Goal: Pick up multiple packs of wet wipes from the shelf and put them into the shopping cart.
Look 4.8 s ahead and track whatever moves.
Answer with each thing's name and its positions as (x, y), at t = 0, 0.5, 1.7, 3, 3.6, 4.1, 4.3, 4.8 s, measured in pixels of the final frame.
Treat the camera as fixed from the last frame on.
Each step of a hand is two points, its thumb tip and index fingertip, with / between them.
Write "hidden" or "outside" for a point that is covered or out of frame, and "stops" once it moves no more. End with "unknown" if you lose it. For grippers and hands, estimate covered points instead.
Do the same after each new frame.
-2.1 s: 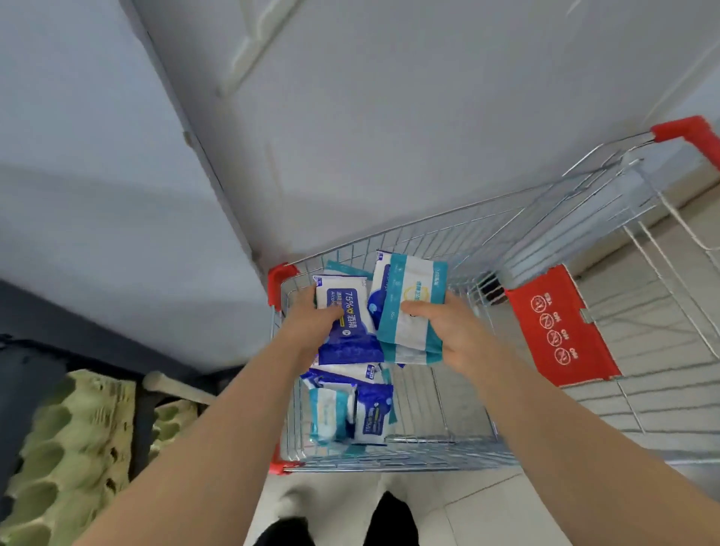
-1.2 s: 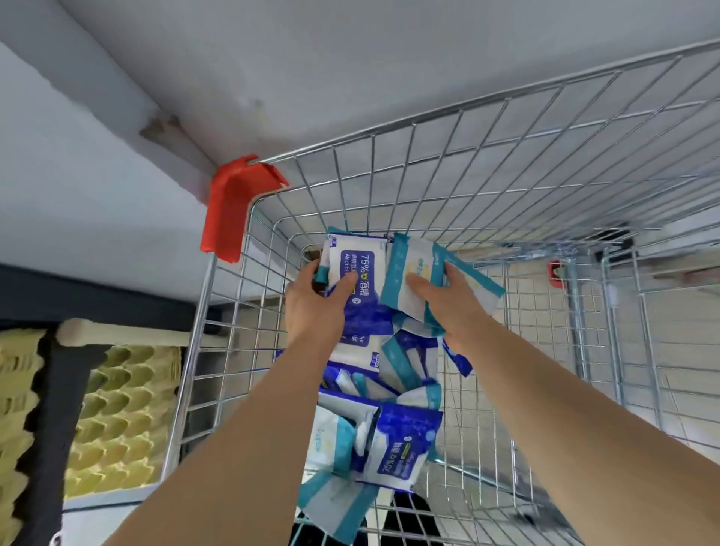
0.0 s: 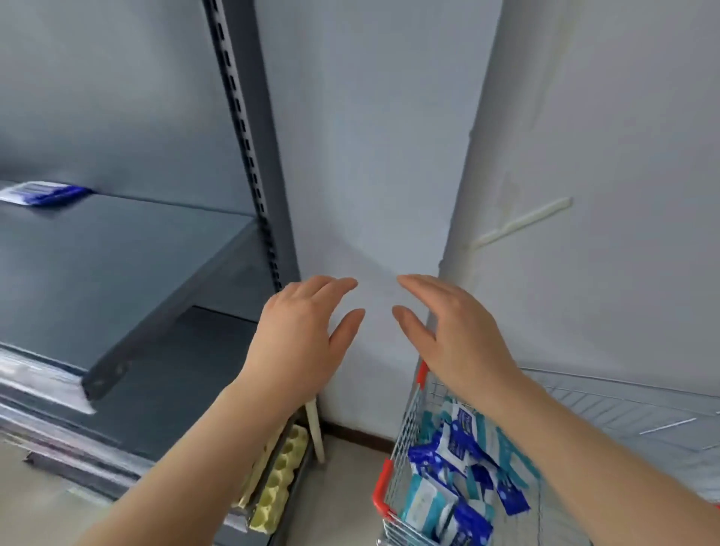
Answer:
blue and white wipes pack: (45, 194) (45, 194) (5, 206) outside outside outside outside outside
left hand: (359, 309)/(352, 279) outside outside outside outside outside outside outside
right hand: (396, 308)/(398, 274) outside outside outside outside outside outside outside

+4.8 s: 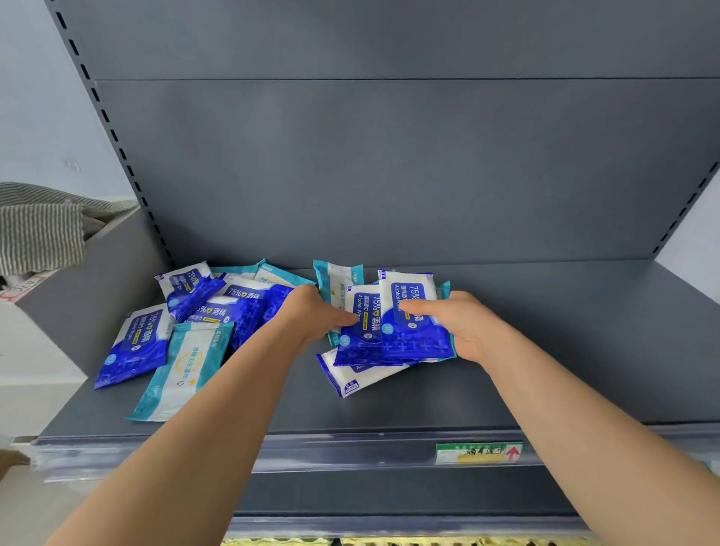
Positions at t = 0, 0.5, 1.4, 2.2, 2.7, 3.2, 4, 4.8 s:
blue and white wipes pack: (412, 315) (425, 312) outside outside outside outside outside outside
bunch of blue and teal wipes packs: (362, 328) (380, 321) (694, 314) outside outside outside outside outside
left hand: (357, 313)/(334, 304) (376, 314)/(358, 287) (693, 295)/(650, 268) outside outside outside outside outside
right hand: (396, 310)/(405, 307) (411, 303)/(411, 295) outside outside outside outside outside outside

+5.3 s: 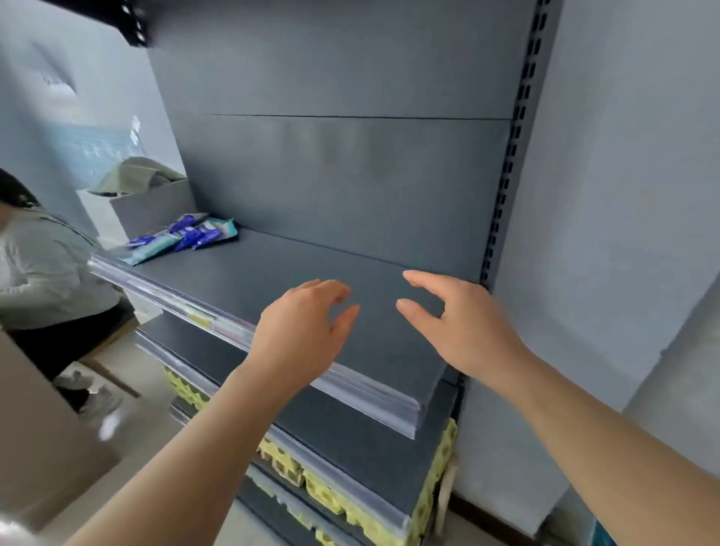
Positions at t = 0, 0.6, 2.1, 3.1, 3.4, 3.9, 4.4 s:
teal-topped bunch of wipes packs: (152, 247) (152, 247) (158, 236) (183, 223) (192, 226) (186, 225) (211, 231)
bunch of mostly blue wipes packs: (202, 234) (202, 234) (195, 234) (225, 224) (233, 220) (226, 222) (247, 230)
left hand: (355, 301)/(351, 287) (205, 231)/(205, 227) (168, 228)/(157, 225) (193, 214)/(188, 218) (201, 219)/(199, 220) (196, 214)/(200, 215) (224, 220)/(233, 219)
right hand: (399, 299)/(402, 267) (239, 233)/(248, 220) (188, 238)/(207, 235) (233, 221)/(238, 222) (240, 217)/(247, 218) (228, 223)/(232, 220) (245, 231)/(251, 231)

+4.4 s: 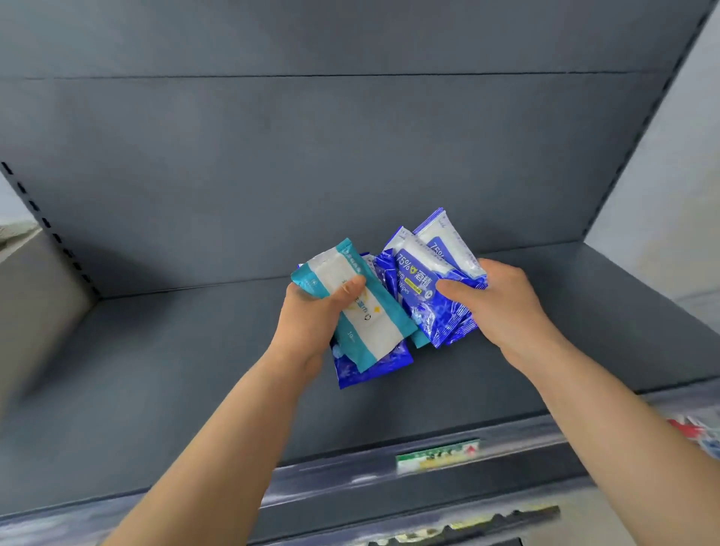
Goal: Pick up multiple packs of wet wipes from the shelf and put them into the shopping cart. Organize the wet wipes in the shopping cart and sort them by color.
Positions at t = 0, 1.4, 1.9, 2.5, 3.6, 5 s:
blue and white wipes pack: hidden hidden (662, 361) (662, 361) (637, 367) (635, 381)
bunch of teal wipes packs: hidden hidden (683, 362) (683, 362) (654, 372) (663, 379)
teal-topped bunch of wipes packs: (357, 310) outside (711, 405) (694, 424) stops
bunch of mostly blue wipes packs: (433, 281) outside outside outside outside outside
left hand: (360, 281)/(355, 273) outside (703, 399)/(666, 397) (677, 416)/(648, 406) (635, 370)/(621, 348) (640, 377)/(616, 361)
right hand: (442, 284)/(441, 279) outside outside outside (658, 367)/(647, 363) (673, 385)/(664, 378)

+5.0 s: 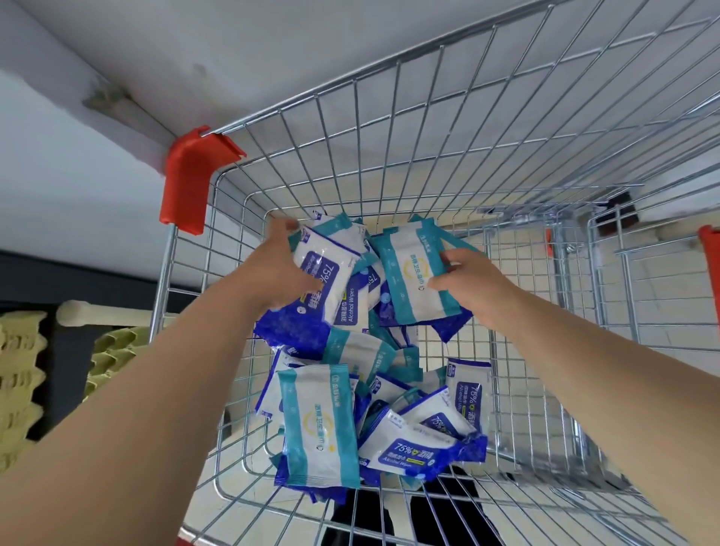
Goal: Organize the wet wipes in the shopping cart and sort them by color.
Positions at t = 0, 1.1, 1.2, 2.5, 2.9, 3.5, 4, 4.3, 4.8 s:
blue and white wipes pack: (313, 287) (341, 245) (353, 246) (398, 263) (399, 271) (510, 362) (520, 402) (519, 420) (519, 420)
bunch of teal wipes packs: (414, 270) (417, 268) (447, 256) (558, 243) stops
blue and white wipes pack: (451, 323) (451, 323) (451, 323) (442, 318) (449, 325) (567, 392) (569, 428) (573, 435) (573, 435)
left hand: (323, 280)/(303, 231) (342, 229)/(326, 216) (355, 229)/(341, 217) (405, 259)/(388, 228) (409, 267)/(385, 234) (532, 358)/(523, 333) (545, 385)/(516, 379) (501, 307)/(479, 292) (415, 271)/(403, 241)
right hand: (427, 287)/(422, 267) (437, 270)/(440, 255) (475, 262)/(476, 253) (460, 309)/(466, 288) (473, 322)/(467, 302) (629, 419)/(594, 367) (603, 406)/(634, 415) (575, 335)/(569, 323) (475, 286)/(483, 257)

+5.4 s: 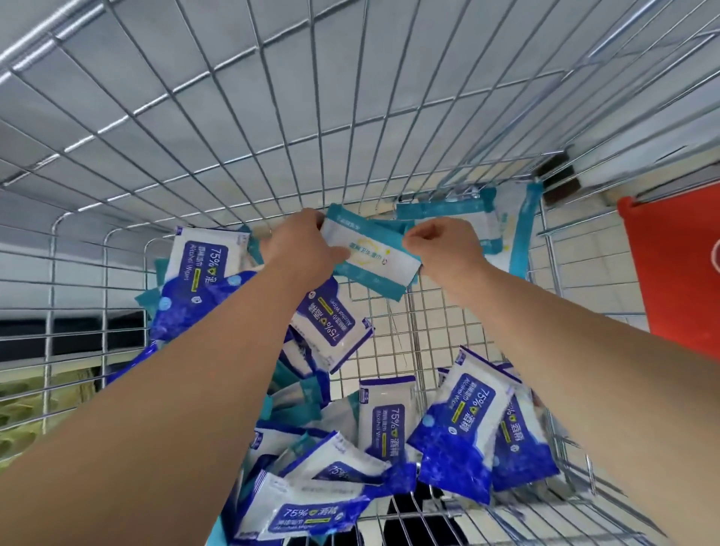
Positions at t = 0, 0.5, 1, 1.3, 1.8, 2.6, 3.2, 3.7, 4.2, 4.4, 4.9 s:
blue and white wipes pack: (388, 430) (388, 430) (388, 430) (388, 430) (388, 430) (388, 430) (388, 430) (388, 430) (388, 430) (387, 425) (390, 382)
bunch of mostly blue wipes packs: (309, 495) (309, 495) (309, 495) (309, 495) (309, 495) (309, 495) (309, 495) (309, 495) (309, 495) (305, 510) (308, 513)
teal and white wipes pack: (369, 251) (454, 229) stops
bunch of blue and white wipes packs: (326, 319) (326, 319) (326, 319) (326, 319) (294, 309) (235, 280) (487, 405) (496, 452) (487, 459) stops
left hand: (349, 248)/(330, 224) (421, 237)/(394, 218) (423, 230)/(400, 219) (357, 240)/(342, 218) (256, 279)/(251, 264) (218, 279)/(215, 257) (438, 390)/(422, 355) (464, 447)/(442, 413) (361, 458)/(354, 425) (345, 464)/(341, 445) (359, 465)/(330, 449)
right hand: (406, 243)/(403, 240) (516, 215)/(499, 199) (494, 239)/(499, 208) (419, 258)/(419, 228) (321, 314)/(336, 292) (274, 285)/(282, 278) (519, 408)/(506, 370) (544, 432)/(538, 428) (432, 395)/(421, 368) (397, 404)/(386, 376) (405, 361)/(405, 344)

